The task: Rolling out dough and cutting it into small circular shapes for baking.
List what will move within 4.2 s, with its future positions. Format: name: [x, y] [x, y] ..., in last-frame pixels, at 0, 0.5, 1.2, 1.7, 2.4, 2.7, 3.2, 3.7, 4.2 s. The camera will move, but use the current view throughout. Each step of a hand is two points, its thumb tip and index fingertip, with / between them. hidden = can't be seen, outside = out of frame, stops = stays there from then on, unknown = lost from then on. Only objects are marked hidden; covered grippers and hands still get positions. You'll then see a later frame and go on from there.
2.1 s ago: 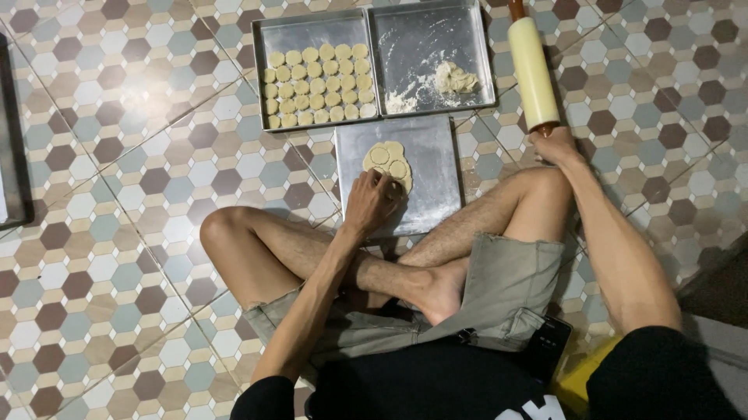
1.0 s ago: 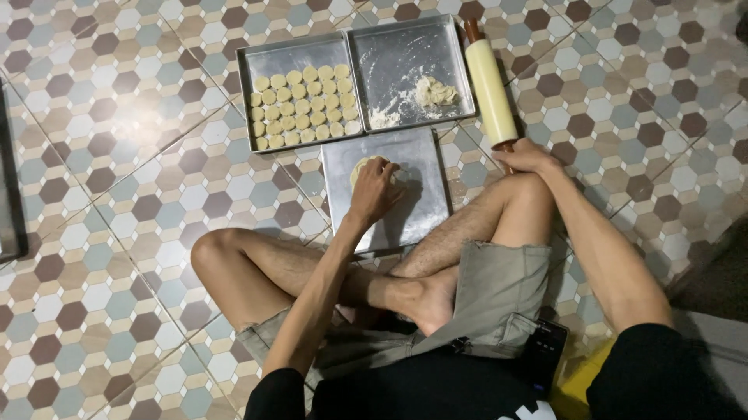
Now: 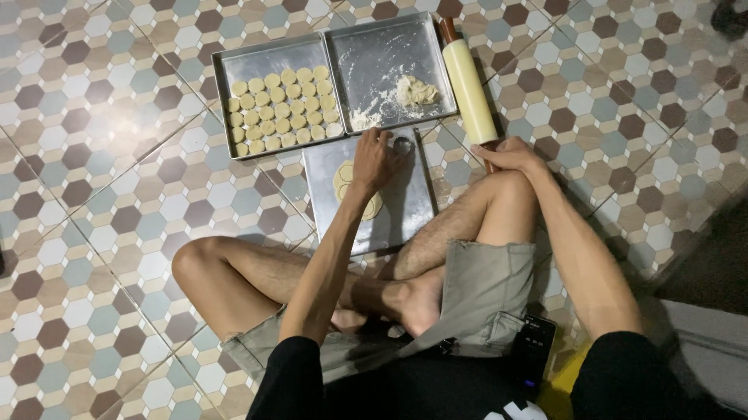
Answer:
dough sheet with round cutouts: [354, 190] [354, 190] [348, 194] [348, 197] [344, 195] [345, 195] [348, 204] [352, 217] [358, 228]
left hand: [402, 157]/[391, 137] [330, 190]/[322, 177] [329, 182]/[326, 175] [328, 184]/[329, 179] [327, 187]/[328, 183] [330, 190]/[330, 187] [333, 203]/[333, 200] [339, 220]/[339, 217] [357, 223]/[357, 220]
right hand: [466, 153]/[491, 161] [482, 132]/[504, 137] [356, 178]/[347, 163] [347, 175]/[346, 172] [353, 179]/[350, 177] [361, 184]/[352, 176] [364, 193]/[356, 191] [374, 216]/[365, 214] [361, 246]/[353, 216]

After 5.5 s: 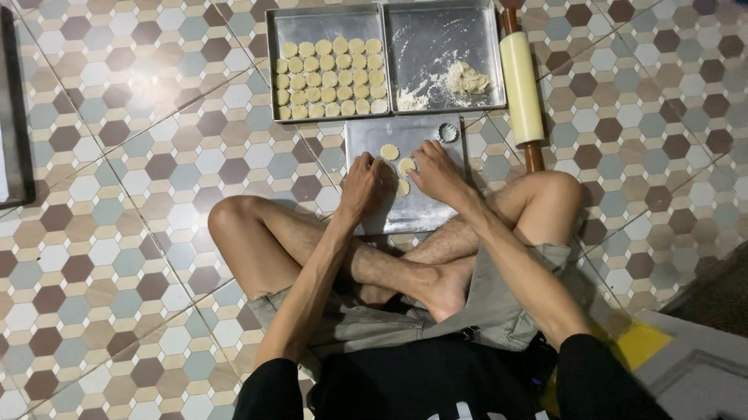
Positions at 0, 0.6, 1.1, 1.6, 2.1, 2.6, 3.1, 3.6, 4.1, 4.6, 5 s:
small dough circle: hidden hidden hidden [385, 173] [347, 134] [298, 42] [380, 23] [376, 31] stops
small dough circle: [407, 166] [408, 169] [407, 169] [409, 169] [415, 157] [414, 146] [412, 135] [414, 130] [415, 142] [403, 136] [365, 66]
left hand: [379, 179]/[382, 169] [382, 176]/[380, 166] [390, 180]/[385, 167] [389, 175]/[389, 172] [351, 129]/[349, 128] [297, 37]/[294, 39] [375, 22]/[372, 23] [365, 32]/[368, 30] [396, 81]/[394, 82] [400, 144]/[394, 146] [359, 75]/[357, 71]
right hand: [412, 171]/[413, 159] [407, 176]/[412, 164] [406, 176]/[409, 163] [412, 168]/[408, 165] [417, 154]/[413, 154] [416, 158]/[410, 151] [415, 153]/[408, 148] [415, 150]/[409, 146] [417, 151]/[415, 147] [414, 161]/[412, 159] [415, 193]/[410, 179]

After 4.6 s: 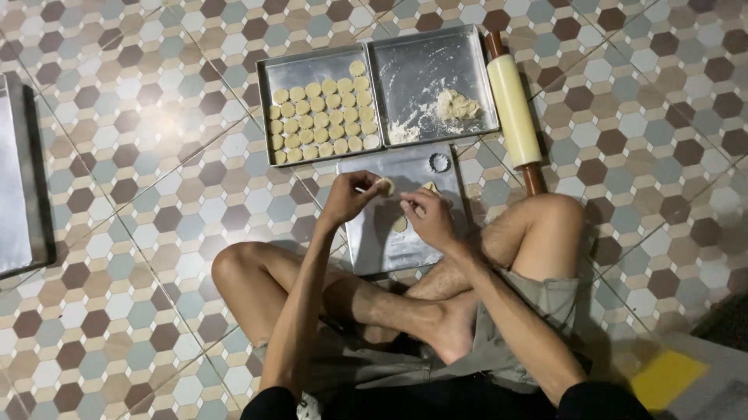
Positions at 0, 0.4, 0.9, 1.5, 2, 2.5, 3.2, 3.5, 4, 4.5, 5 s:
small dough circle: [385, 186] [348, 109] [346, 71] stops
small dough circle: [399, 223] [399, 223] hidden hidden [398, 225] [387, 208] [327, 83] [329, 70] [329, 66] [329, 80] [329, 80]
left hand: [387, 187]/[382, 187] [346, 112]/[344, 108] [341, 71]/[340, 69] [341, 70]/[338, 66] [358, 141]/[356, 143] [388, 207]/[384, 211] [326, 80]/[323, 78] [326, 68]/[326, 65] [330, 69]/[320, 58] [359, 187]/[355, 183] [373, 220]/[367, 206]
right hand: [403, 201]/[402, 198] [409, 230]/[404, 216] [401, 232]/[407, 224] [405, 229]/[403, 224] [401, 223]/[399, 223] [400, 209]/[393, 199] [395, 216]/[390, 215] [393, 218]/[389, 208] [391, 214]/[387, 205] [385, 212]/[390, 198] [388, 208]/[387, 199]

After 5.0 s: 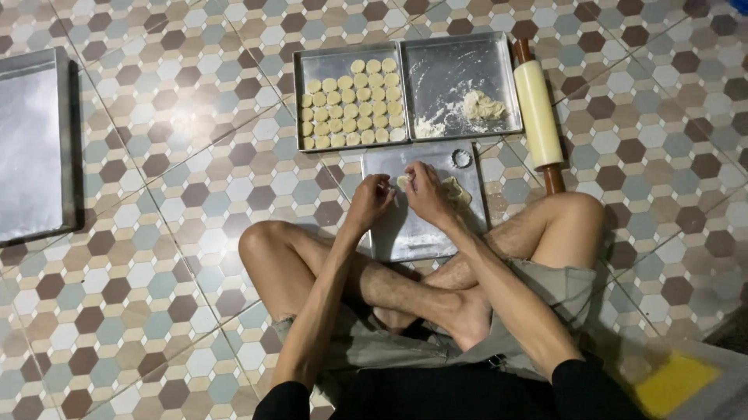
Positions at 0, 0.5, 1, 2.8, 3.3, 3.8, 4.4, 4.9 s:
dough sheet with round cutouts: [457, 195] [451, 197] [446, 199] [426, 207] [427, 209] [429, 209] [424, 190] [428, 207]
small dough circle: [403, 182] [377, 149] [340, 70] [359, 74] stops
left hand: [393, 191]/[387, 179] [378, 149]/[376, 149] [336, 73]/[337, 66] unknown
right hand: [408, 182]/[407, 173] [418, 190]/[417, 184] [449, 213]/[446, 181] [441, 218]/[428, 198] [439, 221]/[432, 203] [445, 220]/[437, 204] [433, 200]/[430, 190] [437, 202]/[425, 192]

